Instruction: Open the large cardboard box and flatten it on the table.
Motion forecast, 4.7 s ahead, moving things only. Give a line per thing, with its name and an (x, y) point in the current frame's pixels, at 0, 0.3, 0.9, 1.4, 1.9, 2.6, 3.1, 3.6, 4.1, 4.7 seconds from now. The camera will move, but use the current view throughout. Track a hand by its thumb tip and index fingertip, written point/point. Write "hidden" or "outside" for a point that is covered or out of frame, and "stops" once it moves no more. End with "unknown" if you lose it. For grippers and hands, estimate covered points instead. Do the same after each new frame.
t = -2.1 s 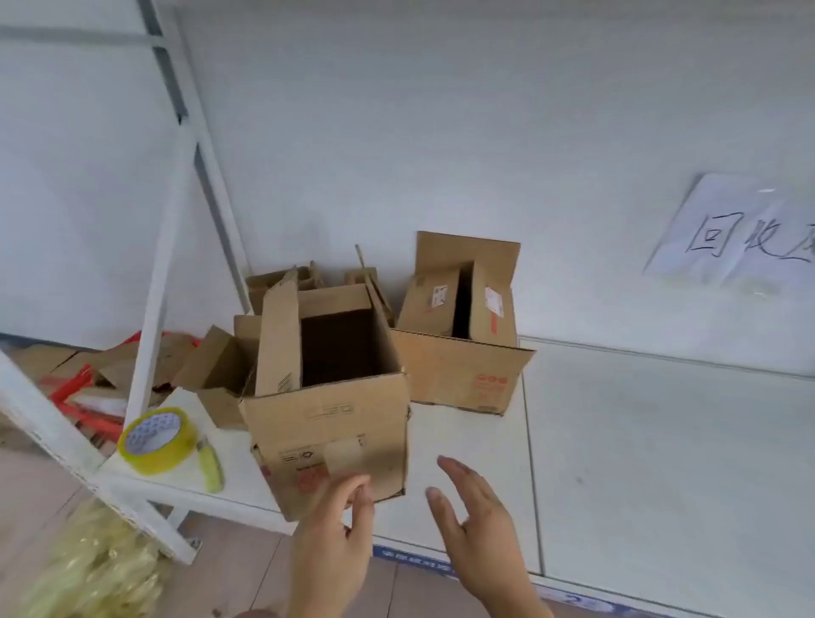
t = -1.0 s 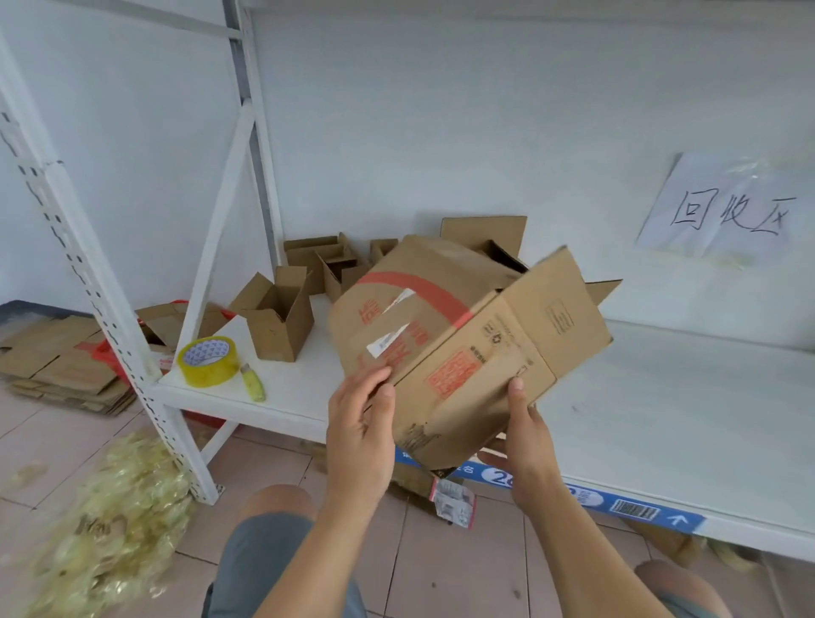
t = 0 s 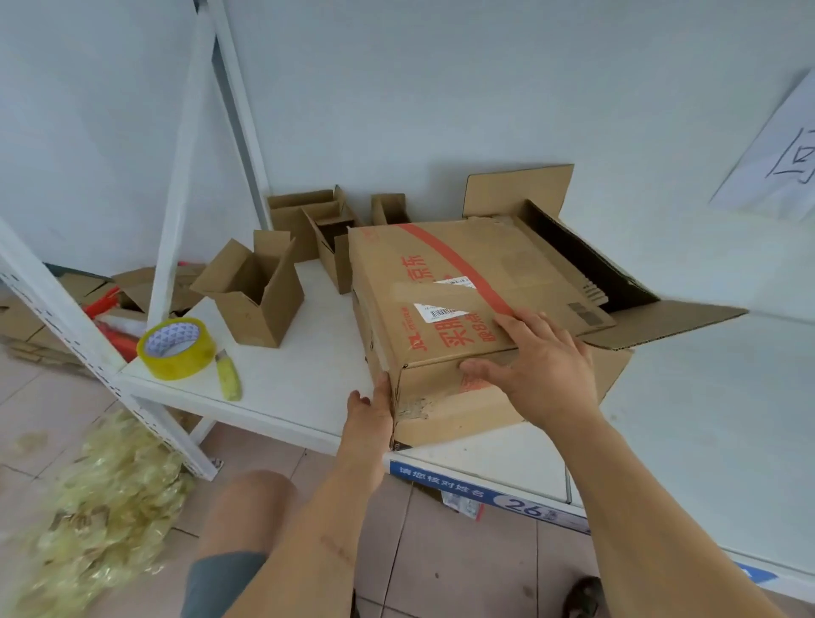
large cardboard box with red stripe: (458, 319) (451, 318) (455, 324) (453, 338) (459, 338) (457, 334) (460, 335) (460, 324) (456, 326) (462, 322)
strip of clear yellowish packing tape: hidden (388, 277) (450, 240) (456, 279) (464, 277) (462, 277) (463, 276) (463, 270) (460, 268) (470, 264)
left hand: (385, 363)/(370, 391) (366, 307)/(361, 313) (397, 246)/(418, 264) (427, 309)/(419, 313) (450, 367)/(431, 320) (476, 364)/(432, 326) (461, 353)/(435, 330) (451, 341)/(441, 347) (470, 353)/(438, 323) (475, 343)/(434, 325)
right hand: (464, 354)/(498, 309) (505, 306)/(524, 295) (538, 345)/(506, 378) (486, 371)/(505, 326) (481, 376)/(508, 326) (492, 372)/(504, 326) (493, 374)/(501, 328) (477, 344)/(465, 327) (466, 330)/(462, 332) (463, 309)/(448, 313)

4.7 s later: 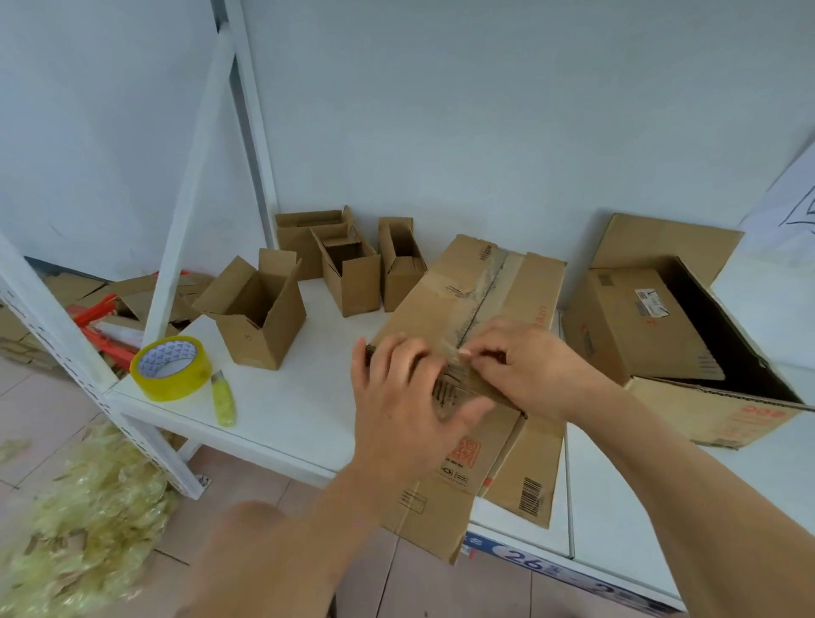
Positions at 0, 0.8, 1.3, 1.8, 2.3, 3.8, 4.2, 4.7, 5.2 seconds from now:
large cardboard box with red stripe: (471, 370) (455, 394) (451, 396) (458, 400) (457, 400) (452, 393) (456, 406) (466, 426) (482, 440)
strip of clear yellowish packing tape: (481, 306) (499, 302) (543, 304) hidden hidden (595, 338) (646, 410) (728, 539) outside
left hand: (484, 393)/(440, 366) (394, 293)/(376, 337) (412, 320)/(412, 316) (439, 333)/(425, 317) (483, 344)/(449, 312) (592, 405)/(557, 332) (589, 404)/(550, 331) (619, 426)/(574, 345) (646, 439)/(577, 348)
right hand: (472, 353)/(456, 354) (414, 326)/(437, 334) (456, 316)/(477, 324) (492, 314)/(501, 327) (540, 309)/(540, 317) (593, 332)/(587, 343) (648, 403)/(650, 399) (732, 577)/(730, 563) outside/(775, 602)

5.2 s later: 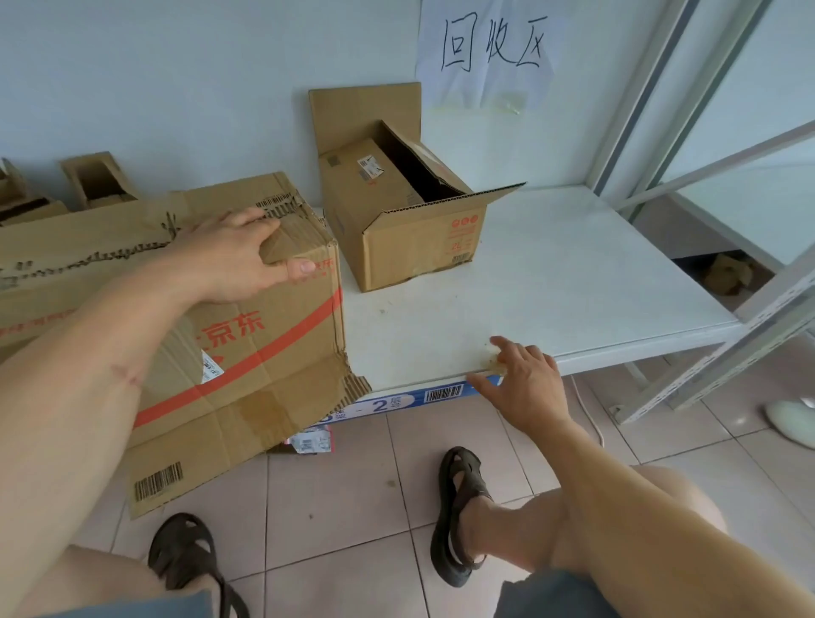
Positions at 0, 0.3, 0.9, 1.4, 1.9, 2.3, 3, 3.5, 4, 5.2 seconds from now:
large cardboard box with red stripe: (191, 331) (182, 328) (148, 340) (177, 326) (153, 316) (131, 310) (129, 323) (163, 289) (174, 287) (234, 286)
left hand: (316, 263)/(277, 217) (309, 247)/(264, 206) (97, 231)/(59, 235) (109, 270)/(87, 263) (66, 279)/(74, 249) outside/(21, 311) (92, 316)/(22, 306) (27, 276)/(9, 301) outside/(12, 278) (74, 266)/(46, 254)
right hand: (475, 374)/(489, 350) (489, 367)/(487, 358) (180, 267)/(253, 231) (119, 224)/(251, 216) (91, 331)/(187, 238) (165, 201)/(201, 188) (160, 182)/(184, 244) (206, 241)/(267, 232) (254, 337)/(250, 249) (216, 340)/(248, 305)

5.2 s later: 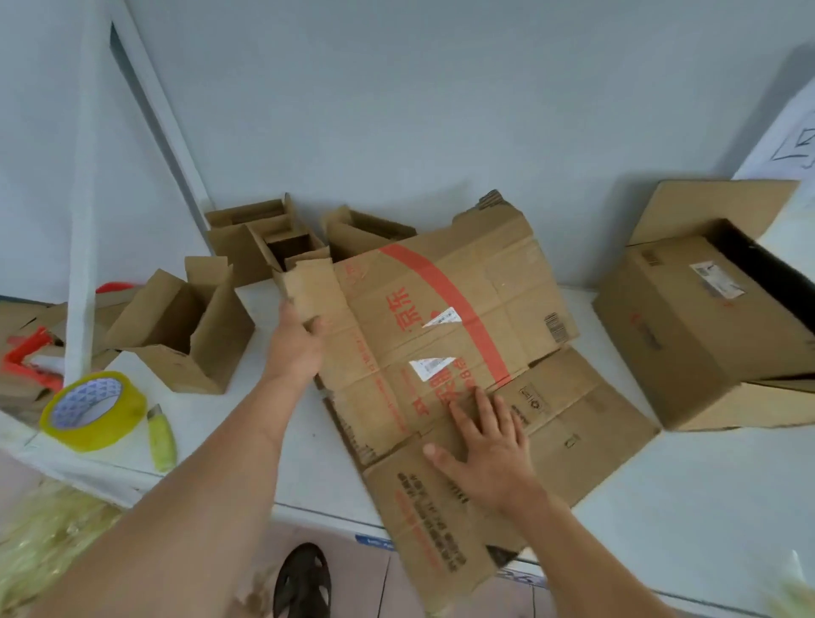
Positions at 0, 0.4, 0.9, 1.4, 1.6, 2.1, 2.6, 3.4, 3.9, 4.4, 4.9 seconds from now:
large cardboard box with red stripe: (452, 376) (465, 386) (476, 385) (469, 379) (467, 383) (453, 380) (473, 379) (452, 404) (454, 426) (496, 443) (538, 482)
left hand: (321, 319)/(302, 300) (399, 345)/(378, 322) (441, 371)/(421, 329) (436, 373)/(417, 332) (435, 379)/(419, 334) (431, 372)/(412, 334) (446, 381)/(413, 346) (410, 371)/(353, 365) (384, 381)/(333, 394) (447, 417)/(396, 387) (439, 407)/(378, 389)
right hand: (429, 442)/(456, 396) (488, 388)/(488, 367) (590, 301)/(549, 329) (551, 316)/(568, 325) (553, 287)/(551, 299) unknown

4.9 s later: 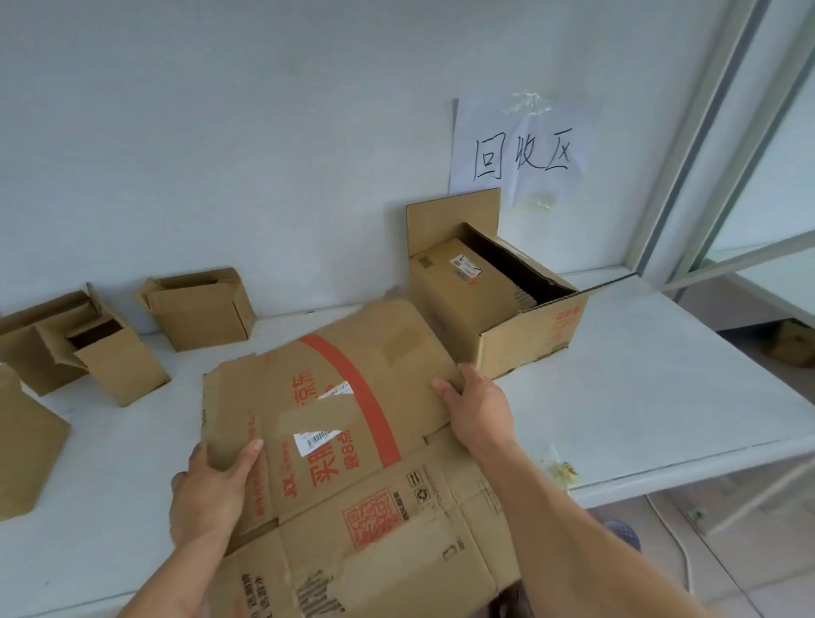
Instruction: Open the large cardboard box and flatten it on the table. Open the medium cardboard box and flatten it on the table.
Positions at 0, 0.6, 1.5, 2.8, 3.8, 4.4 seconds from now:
large cardboard box with red stripe: (357, 465) (596, 435) (700, 364) (587, 387) (555, 375) (555, 362)
left hand: (259, 434)/(208, 440) (440, 403)/(423, 374) (594, 305)/(581, 306) (499, 336)/(492, 337) (485, 338)/(465, 328) (478, 339)/(473, 336)
right hand: (442, 372)/(459, 371) (810, 327)/(811, 318) outside (655, 334)/(663, 352) (543, 331)/(555, 319) (512, 326)/(520, 322)

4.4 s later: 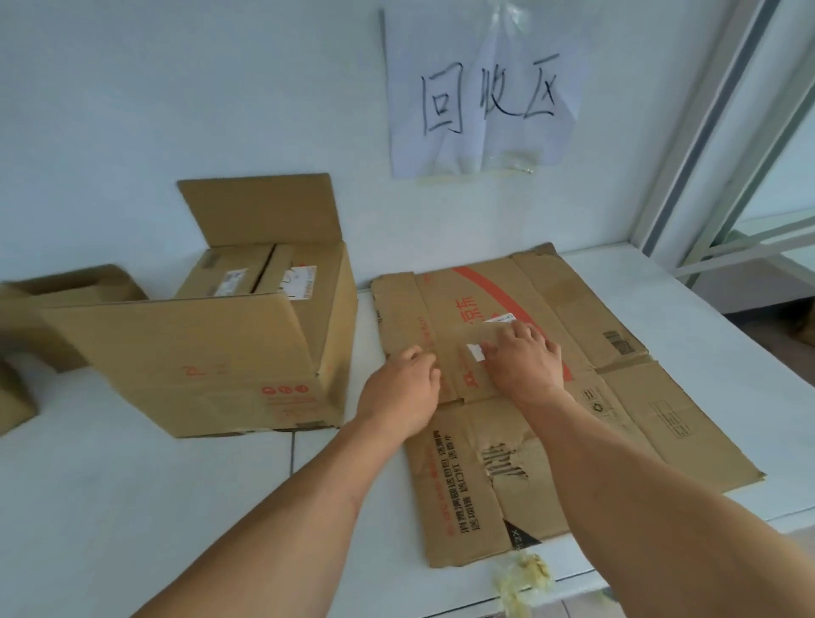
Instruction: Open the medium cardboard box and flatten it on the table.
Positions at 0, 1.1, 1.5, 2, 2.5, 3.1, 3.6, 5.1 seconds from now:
large cardboard box with red stripe: (528, 395) (523, 377) stops
medium cardboard box marked 2L: (248, 325) (194, 422) (152, 431) (67, 461) (76, 434) (80, 433) (113, 442) (122, 411)
left hand: (426, 360)/(424, 352) (28, 490)/(51, 484) outside/(12, 513) outside outside outside (33, 565)/outside (58, 484)/(68, 443)
right hand: (478, 335)/(491, 326) (321, 429)/(307, 430) (269, 416)/(272, 422) (145, 434)/(101, 421) (177, 454)/(213, 483) (167, 415)/(219, 387) (147, 460)/(200, 427) (157, 466)/(208, 386)

